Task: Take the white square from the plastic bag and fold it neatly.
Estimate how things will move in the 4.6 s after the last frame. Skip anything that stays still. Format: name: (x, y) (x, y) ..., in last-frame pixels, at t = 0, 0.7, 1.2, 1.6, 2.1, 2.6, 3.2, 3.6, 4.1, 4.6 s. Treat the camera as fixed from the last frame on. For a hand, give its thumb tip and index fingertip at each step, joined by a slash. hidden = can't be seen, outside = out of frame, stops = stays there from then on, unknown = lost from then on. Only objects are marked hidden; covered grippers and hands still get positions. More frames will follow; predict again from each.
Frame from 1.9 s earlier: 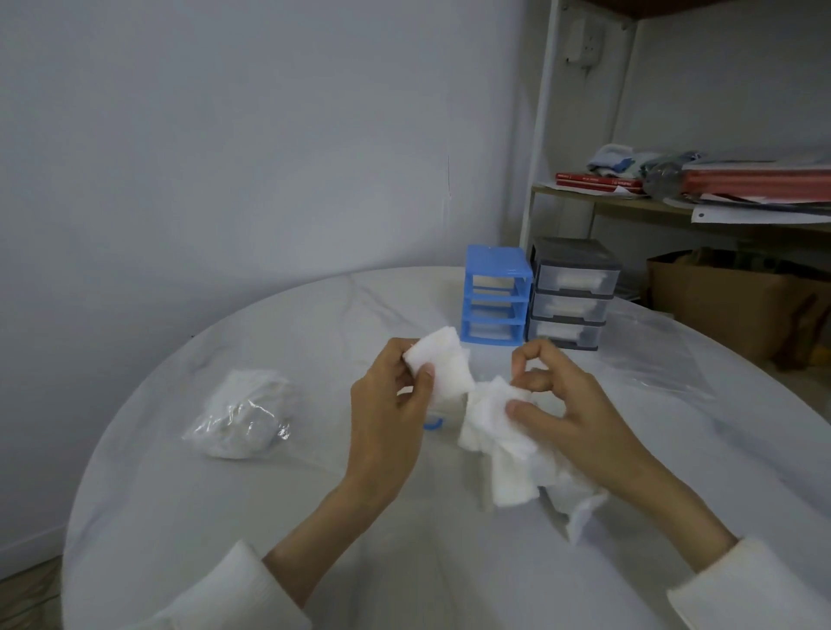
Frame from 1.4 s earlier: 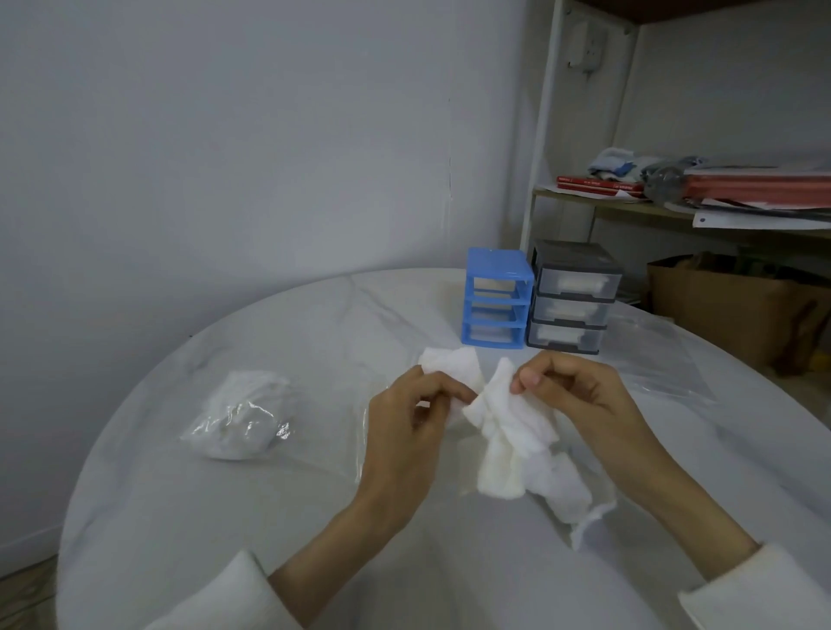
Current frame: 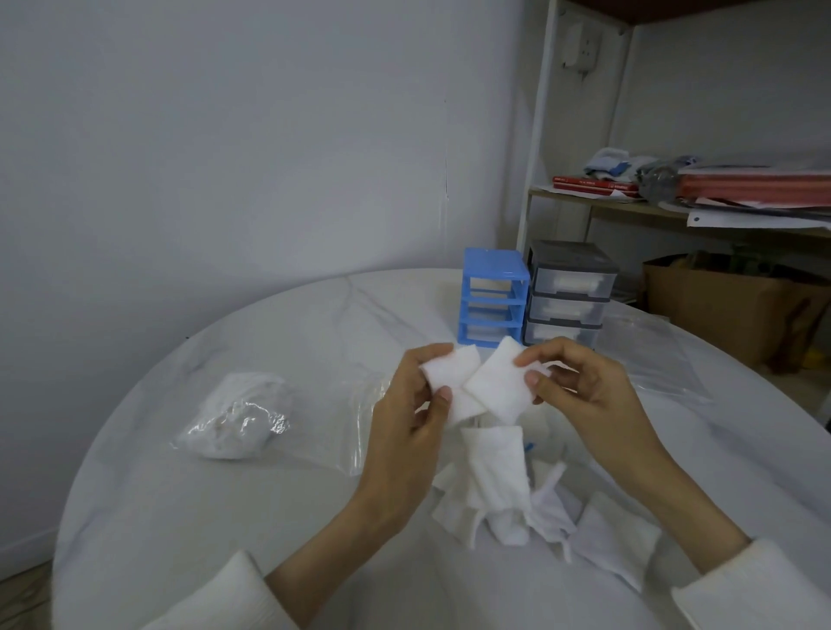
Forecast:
stack of white cotton squares: (453, 381) (491, 404) (491, 405) (463, 385) (455, 391) (461, 401) (493, 413) (496, 415) (496, 414) (474, 390)
white cotton square: (496, 466) (496, 466) (496, 466) (496, 466) (495, 452) (505, 408) hidden hidden hidden hidden
left hand: (447, 382)/(456, 351) (466, 391)/(494, 390) (486, 394)/(500, 395) (452, 373)/(464, 370) (438, 386)/(463, 404) (457, 397)/(480, 364) (463, 410)/(494, 363) (478, 397)/(495, 368) (481, 408)/(492, 371) (458, 385)/(445, 382)
right hand: (523, 375)/(516, 369) (500, 401)/(499, 368) (494, 408)/(500, 365) (476, 447)/(484, 427) (487, 421)/(490, 422) (506, 387)/(517, 382) (492, 402)/(486, 387) (491, 405)/(480, 385) (489, 399)/(504, 385) (483, 411)/(500, 389)

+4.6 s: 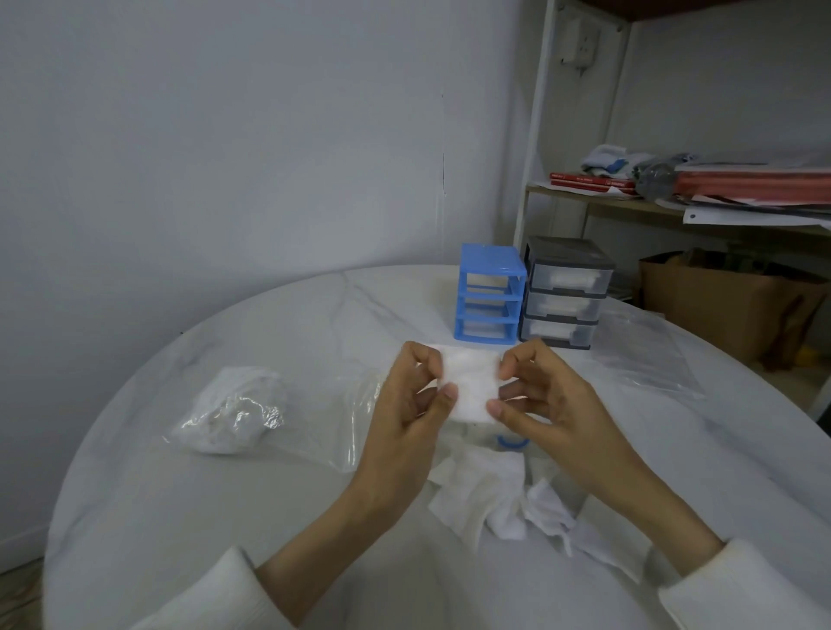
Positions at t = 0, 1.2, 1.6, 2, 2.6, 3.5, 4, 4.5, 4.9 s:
stack of white cotton squares: (470, 384) (449, 376) (450, 376) (457, 398) (482, 399) (469, 385) (474, 395) (446, 375) (444, 376)
white cotton square: (488, 483) (496, 434) (498, 418) (507, 390) (510, 410) hidden hidden hidden hidden
white cotton square: hidden hidden (477, 473) (477, 473) (477, 473) (477, 473) (477, 473) (477, 473) (488, 434)
left hand: (454, 380)/(441, 377) (448, 390)/(457, 365) (453, 390)/(454, 364) (473, 403)/(481, 372) (464, 403)/(506, 375) (441, 378)/(434, 377) (461, 380)/(479, 375) (428, 387)/(449, 364) (425, 392)/(447, 365)
right hand: (479, 406)/(496, 384) (505, 400)/(502, 409) (486, 424)/(487, 404) (503, 383)/(515, 332) (500, 387)/(511, 337) (497, 402)/(507, 365) (483, 398)/(483, 369) (458, 471)/(473, 451) (489, 400)/(484, 398)

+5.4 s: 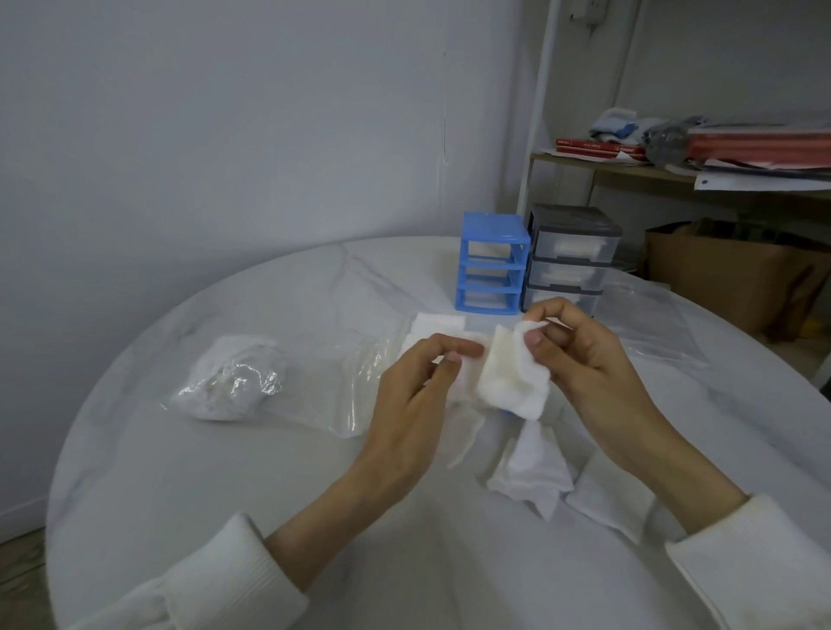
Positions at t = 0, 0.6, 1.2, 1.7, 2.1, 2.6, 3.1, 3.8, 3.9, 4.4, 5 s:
stack of white cotton squares: (467, 373) (493, 405) (490, 402) (503, 409) (484, 387) (488, 390) (488, 382) (473, 388) (476, 388) (501, 387) (502, 386)
white cotton square: (515, 370) (529, 356) (513, 374) (512, 379) (516, 377) (508, 383) (533, 347) (507, 387) (506, 387) hidden hidden
left hand: (453, 351)/(483, 352) (489, 413)/(511, 366) (474, 380)/(507, 359) (505, 387)/(503, 383) (507, 387)/(496, 365) (506, 386)/(502, 373) (486, 385)/(467, 348) (498, 404)/(501, 359) (505, 411)/(505, 349) (507, 416)/(504, 335) (495, 387)/(502, 341)
right hand: (521, 334)/(518, 331) (543, 325)/(542, 316) (514, 339)/(513, 341) (511, 344)/(507, 344) (508, 343)/(509, 345) (508, 346)/(505, 349) (538, 320)/(556, 328) (505, 355)/(506, 373) (503, 356)/(505, 373) (489, 362)/(499, 356) (487, 362)/(500, 354)

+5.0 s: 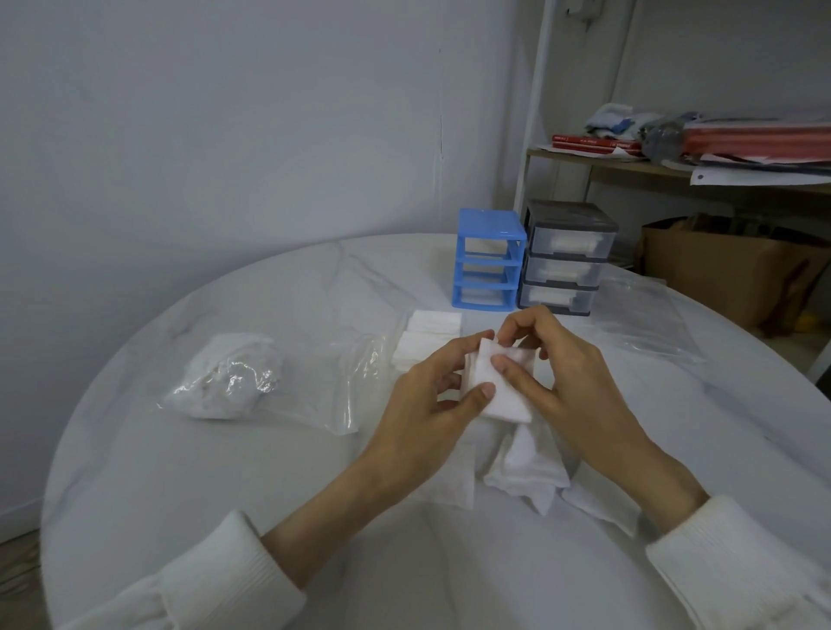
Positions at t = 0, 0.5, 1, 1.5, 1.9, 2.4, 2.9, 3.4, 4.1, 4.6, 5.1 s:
stack of white cotton squares: (499, 382) (475, 356) (470, 363) (426, 329) (426, 334) (451, 358) (480, 369) (478, 372) (492, 384) (524, 298) (507, 322)
white cotton square: (448, 478) (448, 478) (448, 478) (448, 478) (453, 412) (482, 367) hidden hidden hidden hidden hidden
left hand: (491, 383)/(498, 337) (453, 356)/(450, 314) (453, 355)/(476, 341) (406, 343)/(429, 312) (407, 350)/(430, 319) (452, 360)/(476, 333) (472, 357)/(480, 341) (458, 359)/(462, 334) (483, 366)/(469, 343) (451, 329)/(477, 303) (496, 334)/(499, 298)
right hand: (483, 358)/(496, 349) (486, 348)/(506, 329) (489, 350)/(479, 338) (442, 465)/(440, 435) (457, 414)/(466, 406) (486, 354)/(507, 319) (483, 355)/(506, 334) (479, 360)/(508, 336) (493, 373)/(513, 363) (536, 291)/(548, 290) (508, 317)/(522, 309)

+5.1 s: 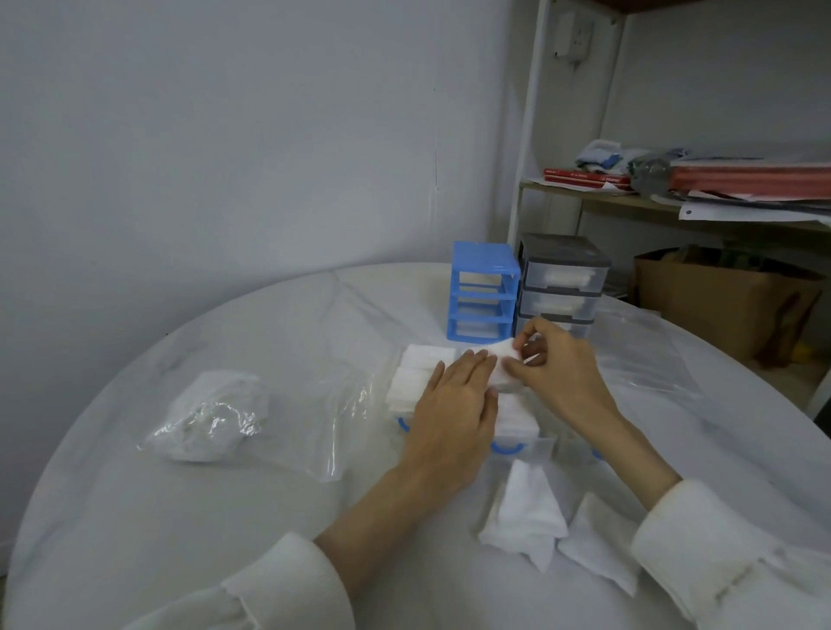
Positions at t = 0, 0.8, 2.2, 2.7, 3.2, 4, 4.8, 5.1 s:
stack of white cotton squares: (501, 361) (488, 372) (505, 388) hidden hidden hidden hidden hidden
flat white cotton square: (600, 542) (600, 542) (599, 521) (522, 359) (495, 372) hidden hidden hidden
crumpled white cotton squares: (525, 514) (525, 514) (514, 463) (452, 337) (455, 353) (468, 370) (490, 385) (507, 399)
left hand: (489, 374)/(492, 335) (496, 405)/(496, 363) (487, 459)/(499, 464) (438, 335)/(445, 337) (443, 354)/(450, 355) (467, 366)/(467, 377) (475, 362)/(482, 354) (490, 373)/(496, 364)
right hand: (502, 354)/(516, 346) (508, 367)/(501, 362) (559, 498)/(576, 465) (523, 345)/(538, 335) (494, 360)/(503, 350) (465, 356)/(466, 344) (542, 337)/(531, 326) (539, 340)/(527, 328)

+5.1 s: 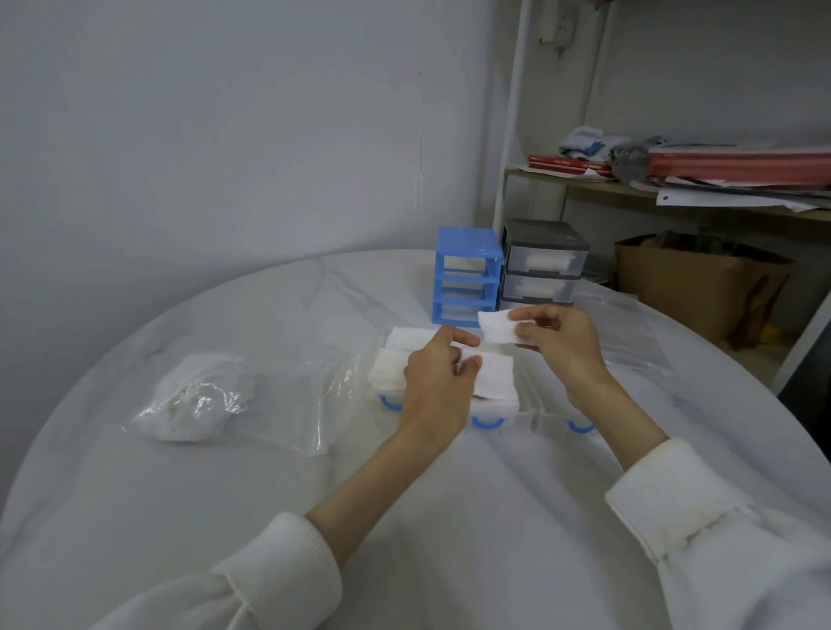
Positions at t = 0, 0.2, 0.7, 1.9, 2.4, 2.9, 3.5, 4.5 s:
crumpled white cotton squares: (488, 375) (487, 378) (507, 398) hidden (494, 397) stops
white cotton square: (503, 326) (502, 330) (482, 339) hidden hidden (471, 355) stops
left hand: (473, 352)/(478, 343) (473, 356)/(477, 345) (499, 377)/(506, 368) (520, 413)/(525, 371) (498, 412)/(509, 370) (479, 405)/(500, 367) (476, 391)/(498, 348) (193, 357)/(172, 357)
right hand: (520, 321)/(509, 309) (519, 325)/(507, 313) (504, 336)/(489, 323) (470, 328)/(448, 352) (483, 331)/(455, 343) (498, 368)/(467, 349) (499, 353)/(465, 331) (311, 411)/(310, 396)

